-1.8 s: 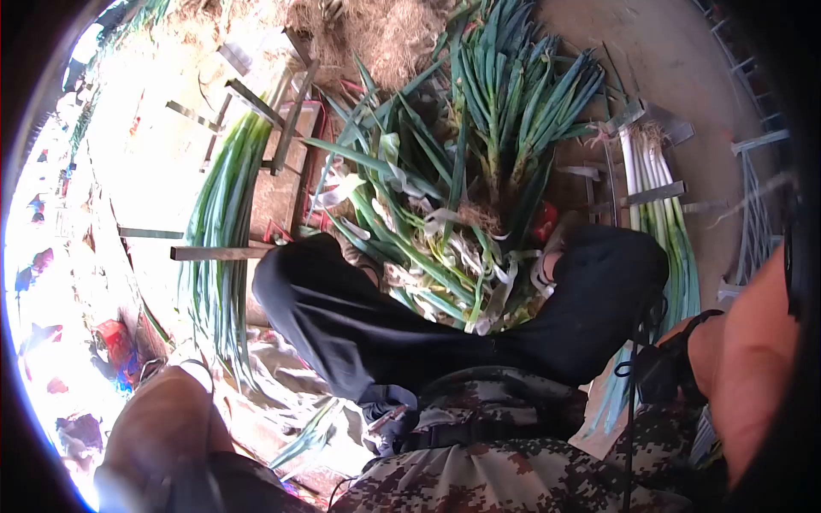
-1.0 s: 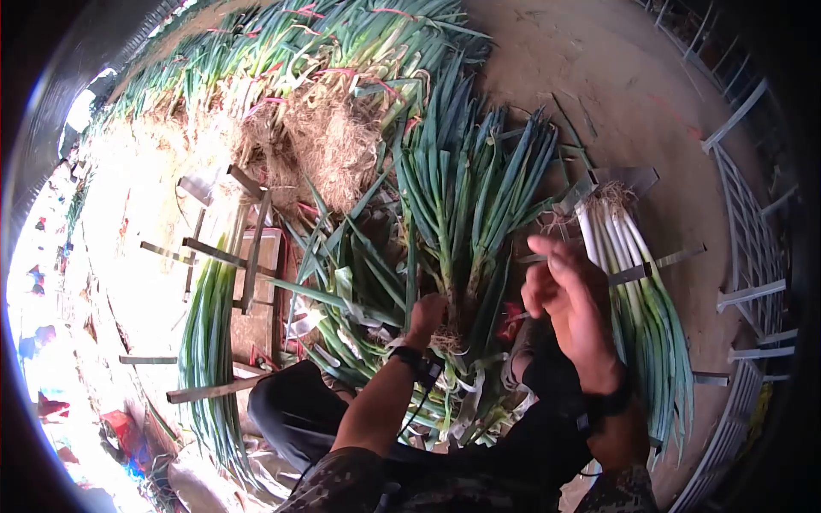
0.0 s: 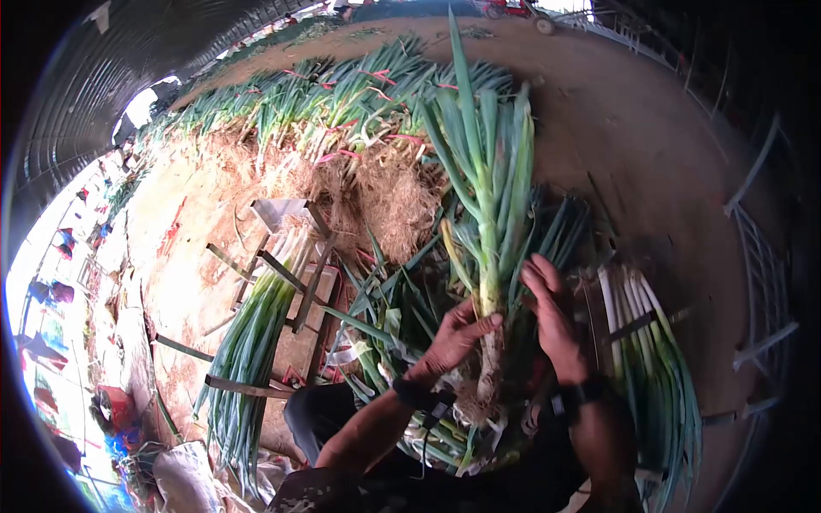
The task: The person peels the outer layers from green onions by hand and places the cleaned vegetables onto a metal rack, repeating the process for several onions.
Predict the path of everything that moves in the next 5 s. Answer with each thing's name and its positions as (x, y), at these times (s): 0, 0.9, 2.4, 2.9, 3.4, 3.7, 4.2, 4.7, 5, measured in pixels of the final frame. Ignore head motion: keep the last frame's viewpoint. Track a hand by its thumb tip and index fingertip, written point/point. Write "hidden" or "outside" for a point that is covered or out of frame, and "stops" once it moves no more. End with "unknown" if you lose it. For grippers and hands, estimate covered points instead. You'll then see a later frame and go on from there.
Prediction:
large green onion: (489, 250) (453, 304) (358, 274) (291, 278) (249, 306) (249, 306) (234, 313) (231, 311) (254, 304)
outer green onion leaf: (520, 180) (530, 198) (488, 222) (434, 229) (460, 338) (370, 327) hidden hidden hidden
left hand: (500, 318)/(504, 300) (455, 288)/(458, 272) (402, 257)/(419, 258) (278, 255)/(294, 256) (230, 287)/(248, 288) (234, 281)/(250, 283) (236, 283)/(253, 282) (251, 276)/(267, 272) (250, 275)/(275, 278)
right hand: (529, 272)/(527, 260) (469, 309)/(463, 299) (465, 279)/(459, 282) (460, 333)/(449, 337) (492, 401)/(503, 384) (404, 377)/(408, 355) (383, 371)/(380, 350) (374, 384)/(377, 374) (379, 398)/(386, 393)

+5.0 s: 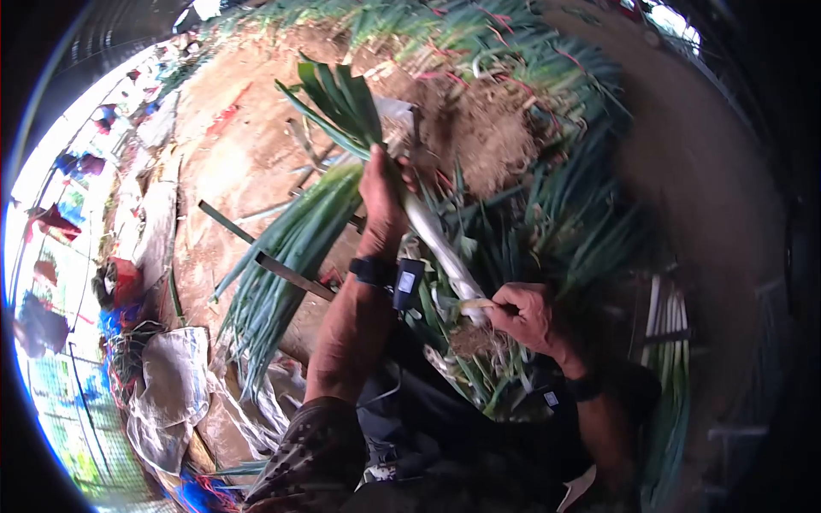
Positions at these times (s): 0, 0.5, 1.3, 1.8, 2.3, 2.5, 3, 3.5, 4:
large green onion: (391, 173) (370, 182) (395, 191) (370, 176) (366, 170) (366, 171) (378, 168) (371, 170) (363, 174)
left hand: (371, 148)/(398, 160) (348, 160)/(363, 165) (374, 162)/(391, 174) (338, 154)/(360, 151) (326, 162)/(366, 146) (332, 160)/(372, 138) (351, 154)/(394, 137) (348, 151)/(388, 136) (328, 158)/(370, 142)
right hand: (492, 315)/(499, 311) (481, 331)/(483, 306) (523, 379)/(530, 393) (554, 361)/(562, 332) (527, 296)/(528, 284) (520, 297)/(524, 280) (520, 291)/(521, 286) (523, 294)/(529, 288) (528, 304)/(535, 301)

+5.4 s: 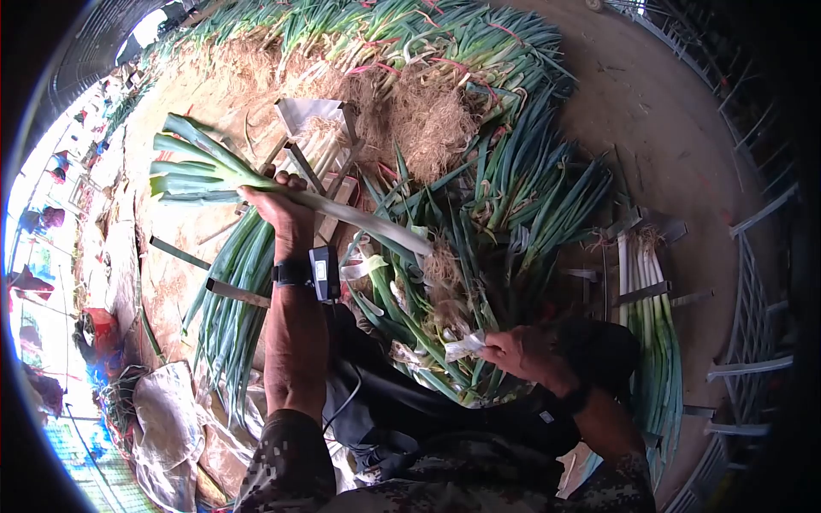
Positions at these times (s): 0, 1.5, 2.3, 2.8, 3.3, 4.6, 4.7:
large green onion: (280, 191) (355, 179) (350, 193) (337, 185) (329, 184) (301, 189) (319, 195)
left hand: (241, 184)/(274, 169) (323, 157)/(372, 146) (317, 156)/(361, 142) (305, 155)/(348, 140) (283, 159)/(330, 144) (262, 170)/(306, 150) (278, 166)/(320, 146)
right hand: (481, 352)/(487, 345) (457, 242)/(455, 246) (456, 240)/(452, 238) (437, 273)/(435, 261) (437, 276)/(434, 274) (501, 289)/(500, 287) (487, 285)/(486, 271)

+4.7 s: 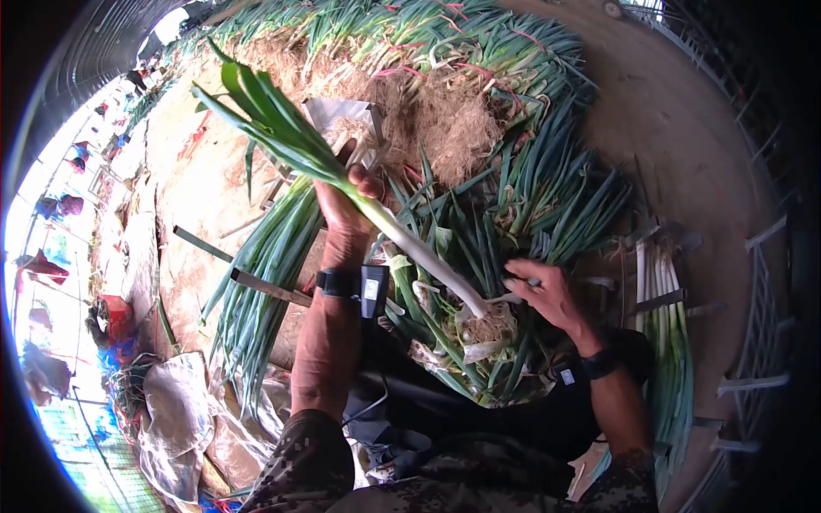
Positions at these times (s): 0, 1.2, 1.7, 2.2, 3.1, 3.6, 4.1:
large green onion: (350, 190) (379, 179) (347, 177) (352, 180) (330, 183) (358, 183) (358, 175)
left hand: (311, 161)/(352, 143) (323, 164)/(389, 146) (288, 166)/(357, 136) (291, 170)/(349, 143) (301, 156)/(335, 143) (304, 165)/(354, 151) (321, 153)/(375, 136)
right hand: (511, 284)/(510, 271) (475, 251)/(472, 253) (503, 291)/(502, 291) (481, 294)/(478, 290) (474, 293)/(472, 268) (457, 304)/(468, 292) (459, 309)/(466, 290)

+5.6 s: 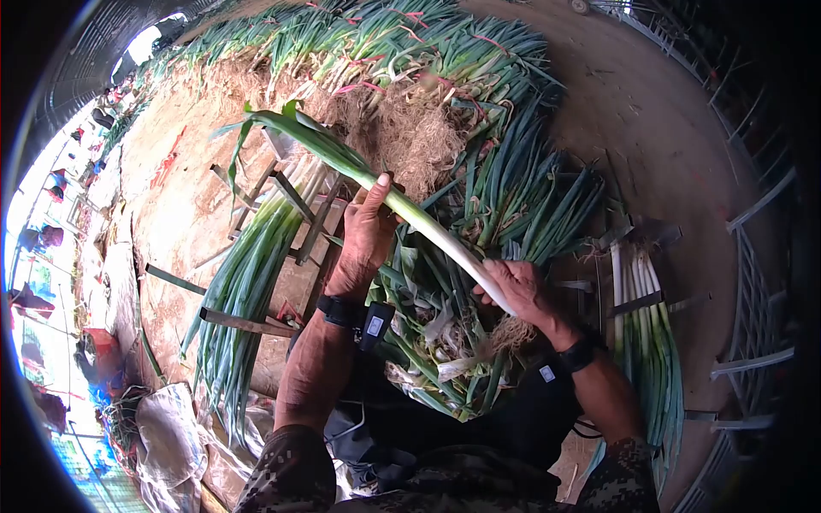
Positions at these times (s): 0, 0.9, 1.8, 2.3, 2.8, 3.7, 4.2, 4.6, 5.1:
large green onion: (378, 189) (439, 170) (447, 192) (440, 197) (431, 197) (432, 205) (419, 199) (442, 215) (404, 191)
left hand: (381, 179)/(390, 181) (454, 218)/(452, 231) (426, 190)/(438, 192) (421, 196)/(434, 199) (434, 198)/(447, 202) (427, 198)/(443, 198) (426, 191)/(429, 197) (451, 210)/(450, 212) (418, 191)/(420, 194)
right hand: (492, 260)/(481, 278) (465, 252)/(463, 247) (478, 265)/(475, 271) (477, 263)/(472, 258) (484, 259)/(455, 286) (462, 254)/(457, 241) (481, 258)/(478, 249) (471, 257)/(476, 239) (457, 295)/(460, 285)

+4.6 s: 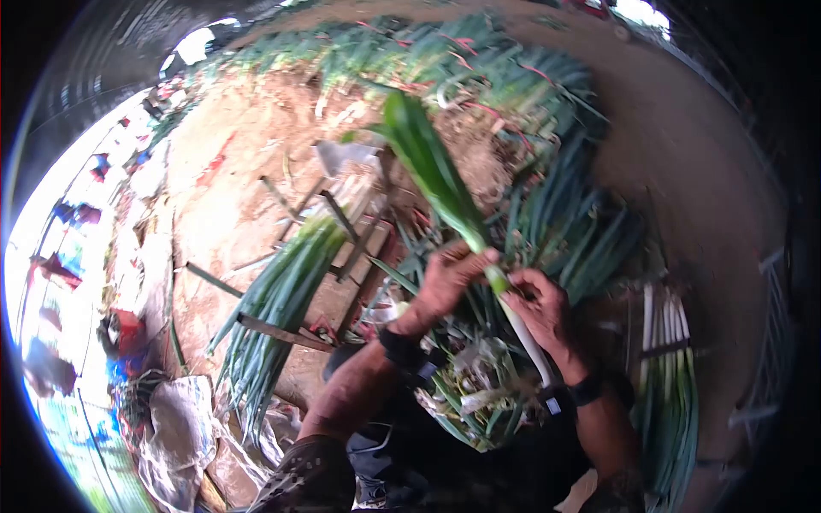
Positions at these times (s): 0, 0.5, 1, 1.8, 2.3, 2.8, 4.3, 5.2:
large green onion: (484, 254) (449, 227) (416, 230) (444, 253) (414, 241) (374, 228) (355, 221) (359, 223)
left hand: (492, 252)/(491, 252) (462, 229)/(464, 231) (426, 223)/(425, 226) (451, 244)/(448, 242) (414, 217)/(415, 219) (364, 206)/(373, 205) (329, 212)/(352, 207) (333, 216)/(355, 209)
right hand: (507, 297)/(514, 279) (490, 333)/(493, 324) (469, 353)/(475, 338) (463, 306)/(473, 292) (466, 326)/(473, 312) (467, 424)/(468, 407) (488, 322)/(485, 309) (466, 326)/(466, 322)

